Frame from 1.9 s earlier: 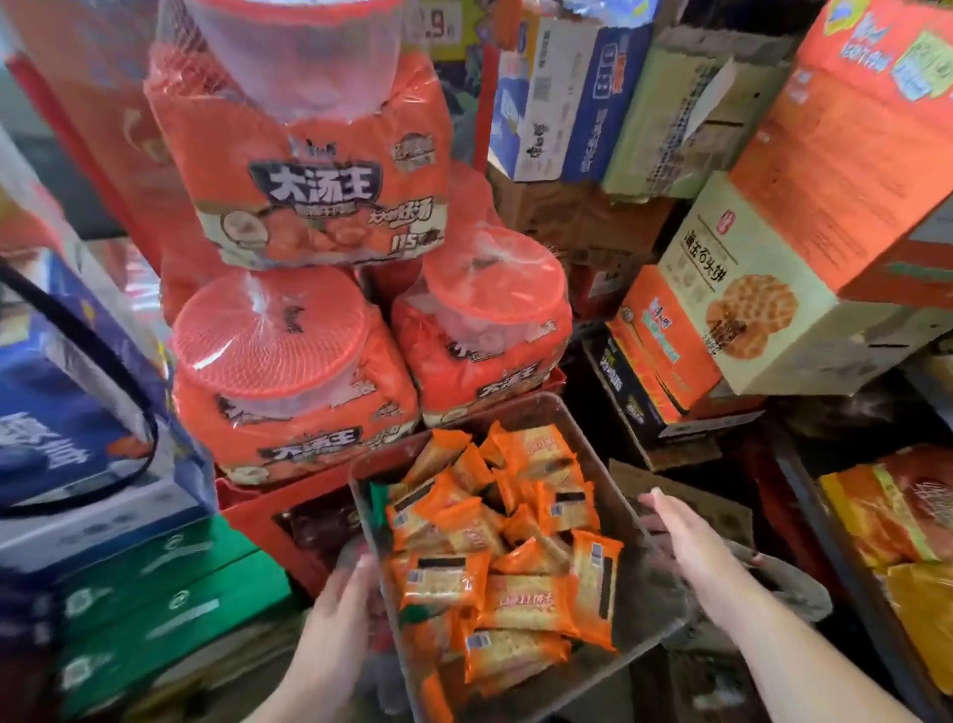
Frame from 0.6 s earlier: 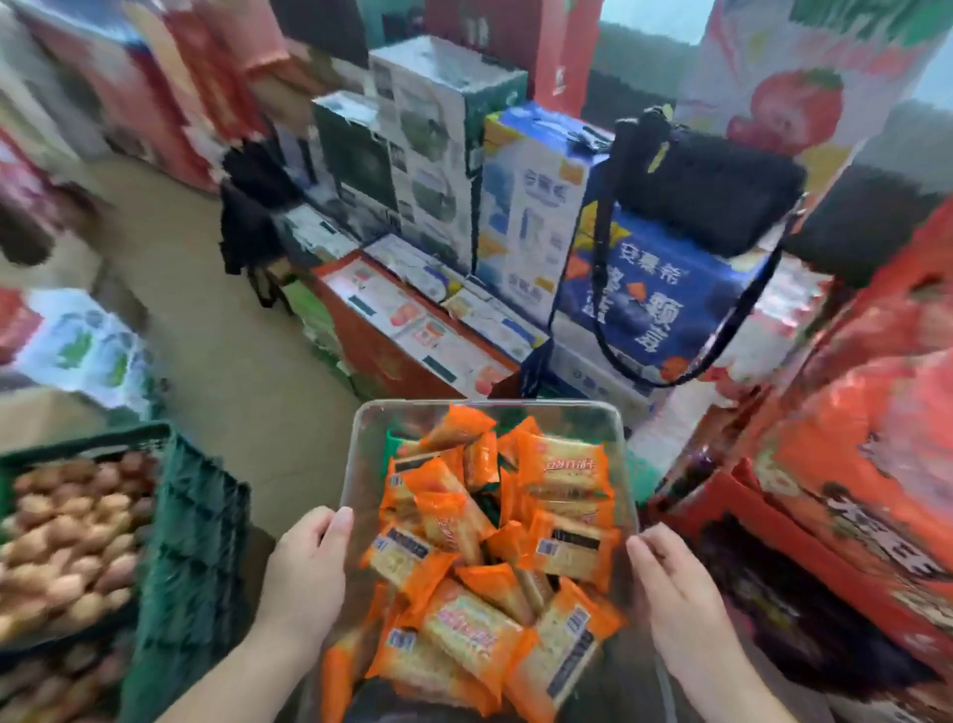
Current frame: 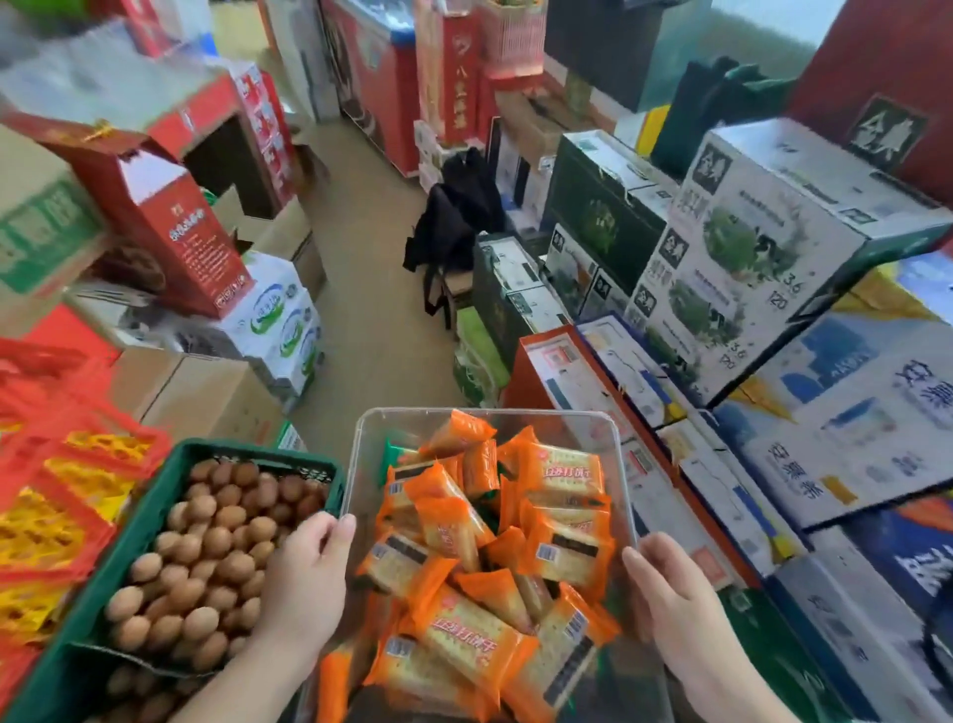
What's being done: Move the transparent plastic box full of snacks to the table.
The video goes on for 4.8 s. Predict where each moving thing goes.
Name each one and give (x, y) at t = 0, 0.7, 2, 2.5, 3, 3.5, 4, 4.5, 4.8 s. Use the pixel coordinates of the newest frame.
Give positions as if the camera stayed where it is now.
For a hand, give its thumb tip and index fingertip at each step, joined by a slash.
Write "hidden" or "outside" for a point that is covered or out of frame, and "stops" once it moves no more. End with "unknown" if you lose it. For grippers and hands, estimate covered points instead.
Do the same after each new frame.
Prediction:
transparent plastic snack box: (488, 574) (438, 252) (346, 54) (304, 3) outside outside (210, 9) (210, 21) (210, 23)
left hand: (344, 515)/(335, 564) (347, 267)/(345, 286) (292, 60)/(293, 69) (259, 2)/(259, 7) outside outside (176, 15)/(178, 11) (180, 19)/(181, 25) (189, 5)/(178, 13)
right hand: (622, 549)/(627, 578) (517, 257)/(525, 264) (396, 65)/(397, 63) (352, 9)/(352, 14) outside outside (227, 4)/(235, 7) (225, 19)/(232, 18) (220, 9)/(219, 8)

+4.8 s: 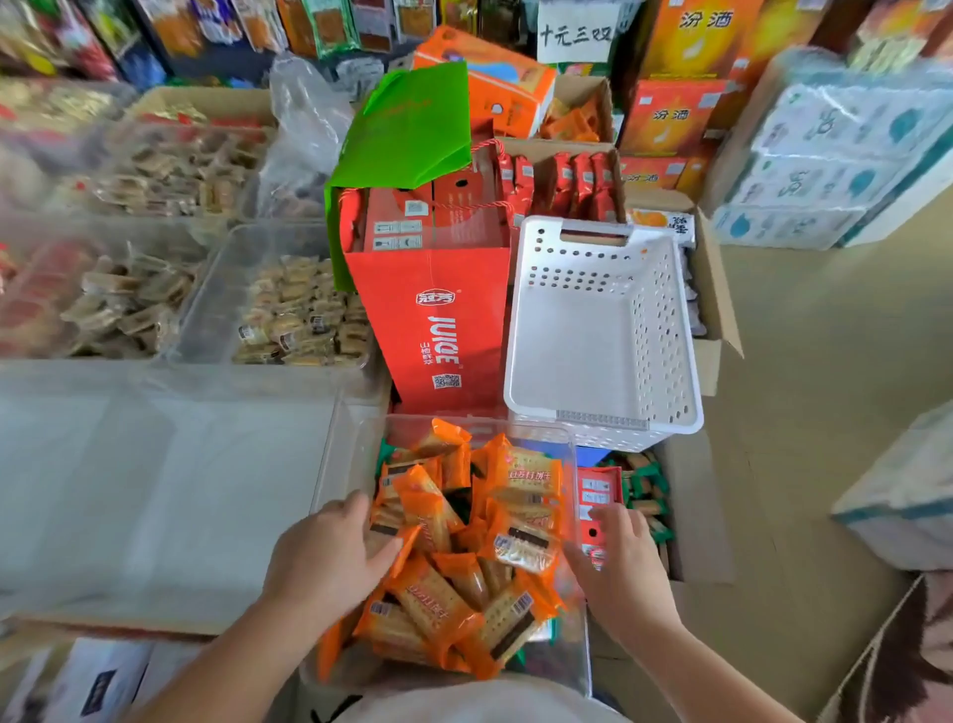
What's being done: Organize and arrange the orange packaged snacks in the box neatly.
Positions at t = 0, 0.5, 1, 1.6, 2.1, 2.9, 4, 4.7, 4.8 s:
bunch of orange cracker packets: hidden hidden hidden (399, 530) (384, 525) (364, 506) (335, 527) (377, 519) (381, 521)
left hand: (407, 526)/(373, 501) (429, 608)/(426, 531) (427, 545)/(419, 457) (402, 550)/(410, 504) (387, 517)/(370, 526) (376, 521)/(351, 523) (351, 542)/(361, 502) (389, 546)/(402, 453) (392, 549)/(410, 453)
right hand: (563, 544)/(584, 527) (475, 551)/(512, 447) (465, 605)/(483, 530) (446, 495)/(470, 426) (418, 486)/(417, 466) (435, 496)/(443, 485) (396, 518)/(409, 474) (402, 524)/(417, 485) (397, 530)/(410, 481)

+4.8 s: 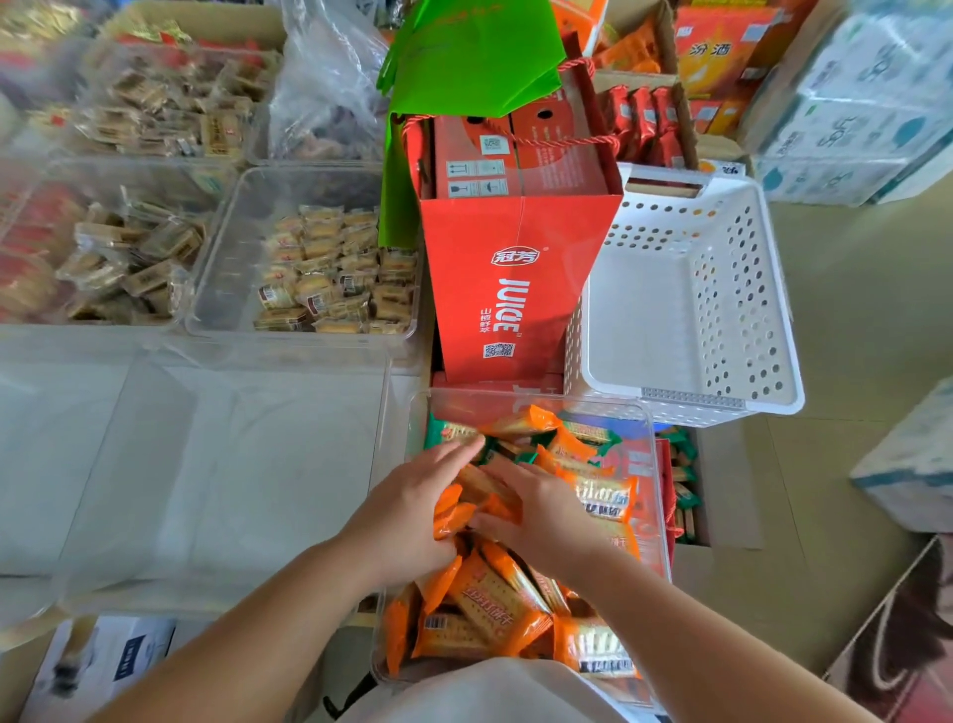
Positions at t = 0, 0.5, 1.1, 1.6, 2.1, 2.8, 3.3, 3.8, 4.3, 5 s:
bunch of orange cracker packets: (451, 510) (414, 505) (396, 505) (387, 501) (384, 504) (415, 475) (385, 474) (375, 481) (405, 445) (380, 441)
green-ended cracker packet: (451, 434) (451, 434) (447, 453) (443, 454) (449, 458) (569, 461) (596, 451) stops
orange cracker packet: hidden hidden hidden hidden hidden hidden hidden (520, 426) (520, 426) (475, 407)
left hand: (463, 539)/(480, 436) (435, 512)/(416, 460) (417, 509)/(395, 455) (409, 507)/(384, 454) (403, 509)/(381, 452) (431, 482)/(412, 428) (400, 483)/(374, 428) (392, 483)/(364, 433) (424, 459)/(398, 399) (403, 448)/(364, 400)
right hand: (468, 519)/(475, 464) (447, 448)/(448, 440) (470, 501)/(470, 451) (473, 497)/(461, 453) (469, 491)/(438, 430) (561, 499)/(554, 407) (454, 451)/(458, 417) (477, 486)/(469, 444) (539, 466)/(541, 430) (494, 415)/(494, 394)

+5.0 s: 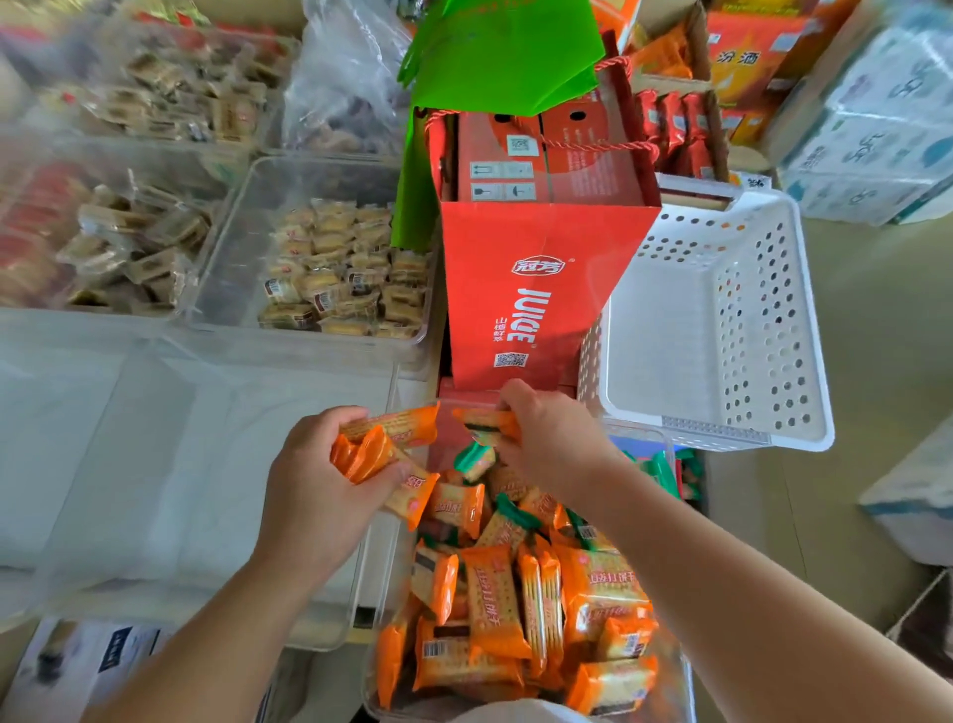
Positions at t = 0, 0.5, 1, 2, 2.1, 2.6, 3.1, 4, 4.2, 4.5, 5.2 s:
bunch of orange cracker packets: (384, 455) (354, 479) (358, 479) (360, 491) (360, 493) (361, 494) (362, 491) (369, 492) (369, 490) stops
orange cracker packet: (485, 422) (488, 468) (434, 438) (445, 434) stops
orange cracker packet: hidden hidden hidden (447, 504) (447, 504) (449, 514) (460, 475) (464, 457) (459, 456) (459, 449) (453, 436)
left hand: (409, 463)/(370, 410) (377, 488)/(340, 434) (378, 486)/(342, 433) (380, 499)/(347, 444) (377, 498)/(344, 447) (377, 499)/(345, 448) (379, 497)/(348, 441) (387, 501)/(354, 444) (386, 501)/(355, 445) (390, 499)/(357, 442) (392, 496)/(361, 438)
right hand: (505, 432)/(507, 409) (527, 474)/(519, 447) (476, 445)/(461, 434) (454, 531)/(465, 468) (452, 534)/(456, 462) (452, 530)/(457, 471) (457, 485)/(478, 454) (458, 494)/(479, 463) (458, 495)/(476, 460) (466, 499)/(467, 462) (479, 467)/(474, 455)

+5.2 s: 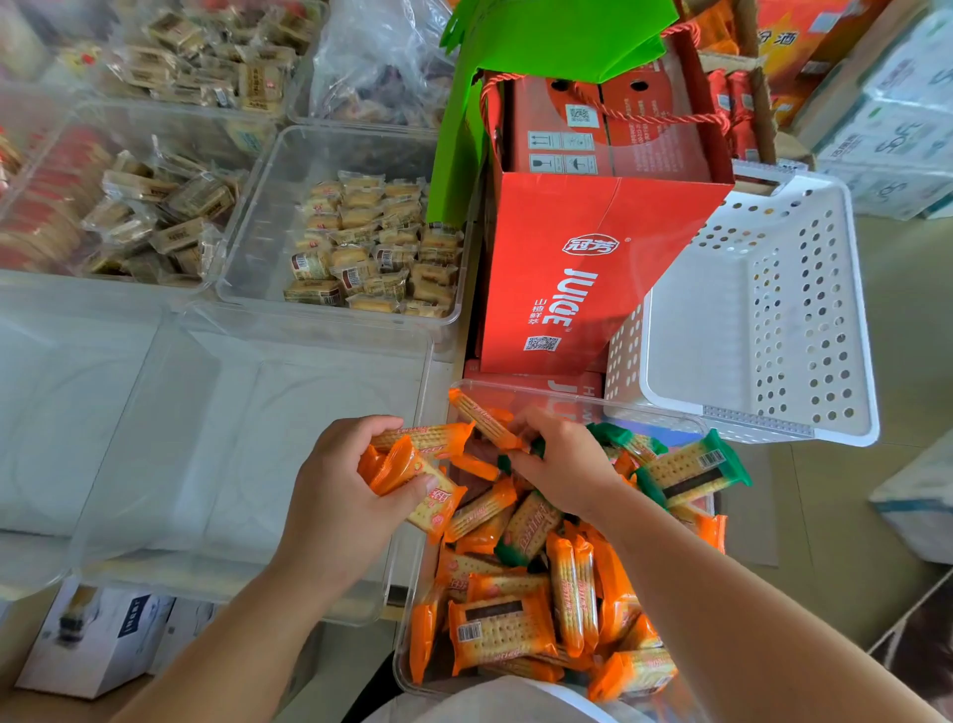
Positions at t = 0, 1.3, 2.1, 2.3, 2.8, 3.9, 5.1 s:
bunch of orange cracker packets: (412, 465) (414, 471) (421, 497) (414, 494) (461, 489) (417, 527) (472, 508)
orange cracker packet: (485, 419) (513, 458) (489, 440) (474, 438) (482, 426) stops
left hand: (431, 476)/(400, 417) (435, 481)/(403, 421) (446, 509)/(422, 444) (438, 507)/(413, 441) (496, 526)/(476, 432) (453, 550)/(426, 494) (475, 559)/(473, 506)
right hand: (511, 451)/(507, 438) (551, 431)/(555, 426) (490, 441)/(506, 446) (491, 441)/(486, 422) (487, 503)/(480, 441) (473, 451)/(485, 435) (483, 475)/(503, 457)

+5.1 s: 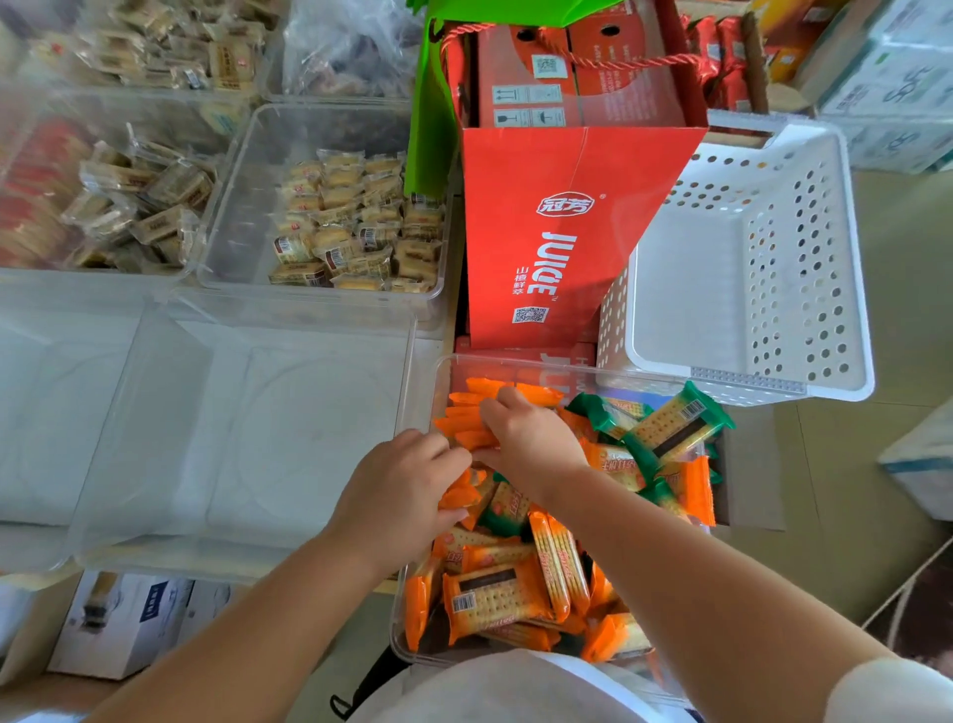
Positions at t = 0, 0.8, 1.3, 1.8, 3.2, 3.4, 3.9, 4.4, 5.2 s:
bunch of orange cracker packets: (462, 480) (467, 461) stops
left hand: (466, 529)/(462, 478) (462, 501)/(464, 453) (443, 473)/(445, 458) (431, 461)/(447, 453) (439, 487)/(437, 506) (438, 491)/(445, 490) (456, 490)/(440, 499) (443, 471)/(439, 487) (431, 484)/(437, 493)
right hand: (473, 449)/(492, 430) (492, 501)/(480, 491) (455, 525)/(478, 508) (478, 501)/(485, 514) (497, 530)/(482, 515) (496, 531)/(477, 504) (510, 522)/(491, 493) (503, 526)/(502, 514) (582, 444)/(578, 420)

